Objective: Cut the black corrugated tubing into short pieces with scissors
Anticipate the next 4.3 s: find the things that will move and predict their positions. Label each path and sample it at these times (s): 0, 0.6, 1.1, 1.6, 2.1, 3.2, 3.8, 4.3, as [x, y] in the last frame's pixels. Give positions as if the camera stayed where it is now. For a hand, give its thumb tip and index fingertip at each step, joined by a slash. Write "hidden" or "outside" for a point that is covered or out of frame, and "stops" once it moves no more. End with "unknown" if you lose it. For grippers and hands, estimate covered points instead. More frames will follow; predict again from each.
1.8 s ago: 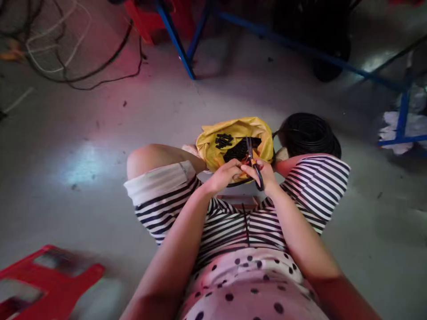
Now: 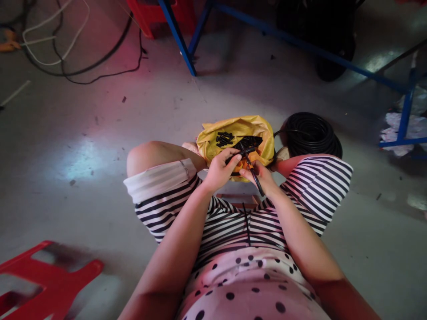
left hand: [241, 156]/[241, 154] [244, 164]/[246, 162] [240, 159]/[241, 158] [243, 163]/[244, 164] [244, 165]/[245, 166] [240, 159]/[241, 161] stops
right hand: [240, 172]/[247, 169] [240, 172]/[244, 168] [240, 174]/[254, 175] [240, 175]/[253, 175] [240, 174]/[252, 173] [241, 174]/[255, 173] stops

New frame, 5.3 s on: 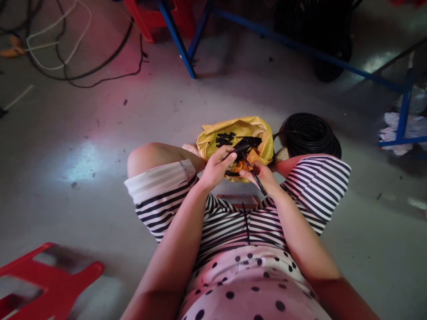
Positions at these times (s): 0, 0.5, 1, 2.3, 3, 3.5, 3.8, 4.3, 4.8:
black corrugated tubing: [232, 152] [235, 156] [234, 156] [241, 166] [234, 150] [233, 152] [234, 154] stops
left hand: [239, 153]/[236, 154] [240, 157]/[239, 158] [240, 157]/[239, 158] [245, 171]/[246, 170] [235, 152]/[235, 157] [237, 153]/[233, 154] [238, 156]/[236, 156] stops
right hand: [240, 174]/[249, 173] [242, 172]/[250, 173] [242, 172]/[249, 172] [241, 171]/[252, 170] [244, 165]/[252, 166] [241, 171]/[250, 171] stops

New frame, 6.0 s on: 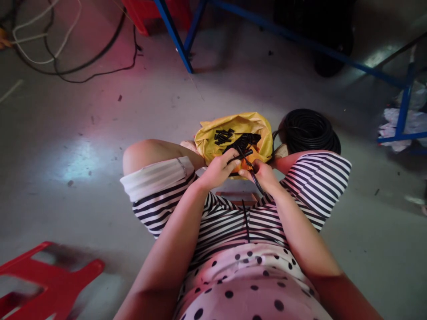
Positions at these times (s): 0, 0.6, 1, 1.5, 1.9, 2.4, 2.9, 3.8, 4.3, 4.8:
black-handled scissors: [250, 169] [250, 166] [250, 165] [252, 164] [266, 156] [251, 168] stops
black corrugated tubing: [237, 157] [237, 155] [237, 155] [238, 159] [244, 164] [232, 150] [233, 152] [234, 153] [239, 157] [235, 156]
left hand: [240, 162]/[239, 162] [240, 160]/[239, 160] [239, 160]/[237, 160] [241, 162]/[240, 162] [248, 168]/[244, 171] [238, 152]/[233, 154] [238, 153]/[235, 154] [239, 154]/[237, 154] [241, 162]/[240, 161] [241, 160]/[239, 160]
right hand: [239, 173]/[251, 172] [239, 171]/[253, 171] [239, 173]/[254, 171] [240, 168]/[253, 168] [252, 155]/[256, 159] [239, 171]/[249, 168] [240, 168]/[248, 167] [240, 169]/[248, 167] [238, 173]/[246, 166] [238, 171]/[254, 173]

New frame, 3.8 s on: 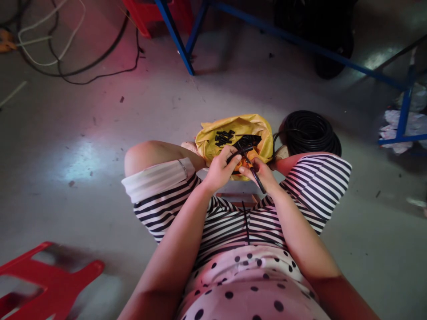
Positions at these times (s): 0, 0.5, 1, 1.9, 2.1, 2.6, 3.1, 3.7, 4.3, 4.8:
black-handled scissors: [252, 168] [252, 171] [250, 169] [263, 159] [269, 156] [256, 163] [253, 166] [254, 166] [254, 167] [254, 171]
black corrugated tubing: [235, 155] [239, 159] [236, 157] [245, 166] [247, 166] [234, 151] [234, 153] [234, 153] [235, 154] [239, 159]
left hand: [239, 156]/[237, 156] [241, 163]/[240, 162] [241, 161]/[239, 161] [248, 171]/[248, 169] [247, 170]/[248, 171] [236, 153]/[234, 158] [238, 155]/[237, 159] [238, 156]/[238, 159] [239, 157]/[240, 159] [242, 163]/[243, 163]
right hand: [240, 171]/[248, 169] [238, 174]/[246, 168] [238, 173]/[254, 174] [248, 161]/[253, 161] [255, 157]/[257, 158] [245, 163]/[251, 166] [242, 169]/[250, 167] [242, 168]/[249, 167] [243, 167]/[249, 168] [239, 173]/[245, 168]

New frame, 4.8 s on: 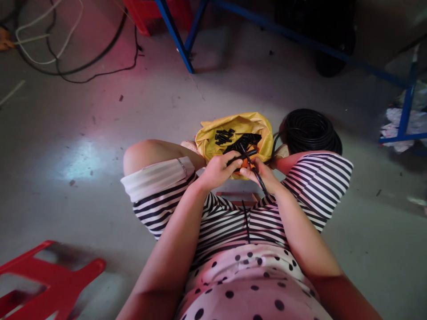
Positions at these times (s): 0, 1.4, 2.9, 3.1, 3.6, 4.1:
black-handled scissors: [254, 170] [266, 156] [252, 169] stops
black corrugated tubing: [239, 157] [246, 164] [235, 154] [235, 154] [235, 154] [238, 157]
left hand: [242, 161]/[244, 161] [247, 166]/[243, 171] [238, 156]/[236, 155] [237, 156]/[236, 155] [237, 156]/[236, 155] [240, 160]/[239, 159]
right hand: [240, 171]/[246, 166] [253, 155]/[256, 159] [241, 172]/[249, 167] [241, 171]/[249, 167] [240, 172]/[250, 168] [238, 175]/[248, 167]

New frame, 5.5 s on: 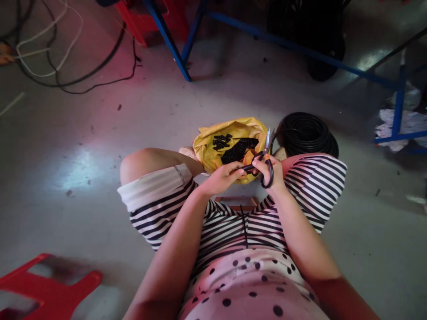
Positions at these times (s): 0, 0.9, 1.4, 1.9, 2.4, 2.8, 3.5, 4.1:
black-handled scissors: [266, 158] [255, 168] [249, 173] stops
black corrugated tubing: [246, 168] [231, 156] [234, 158] [236, 160] [231, 158] [235, 162] stops
left hand: [247, 171]/[246, 173] [234, 158]/[234, 161] [236, 162]/[237, 163] [237, 165]/[239, 164] [233, 161]/[236, 161] [236, 166]/[239, 167] [237, 165]/[238, 166] [237, 166]/[238, 170]

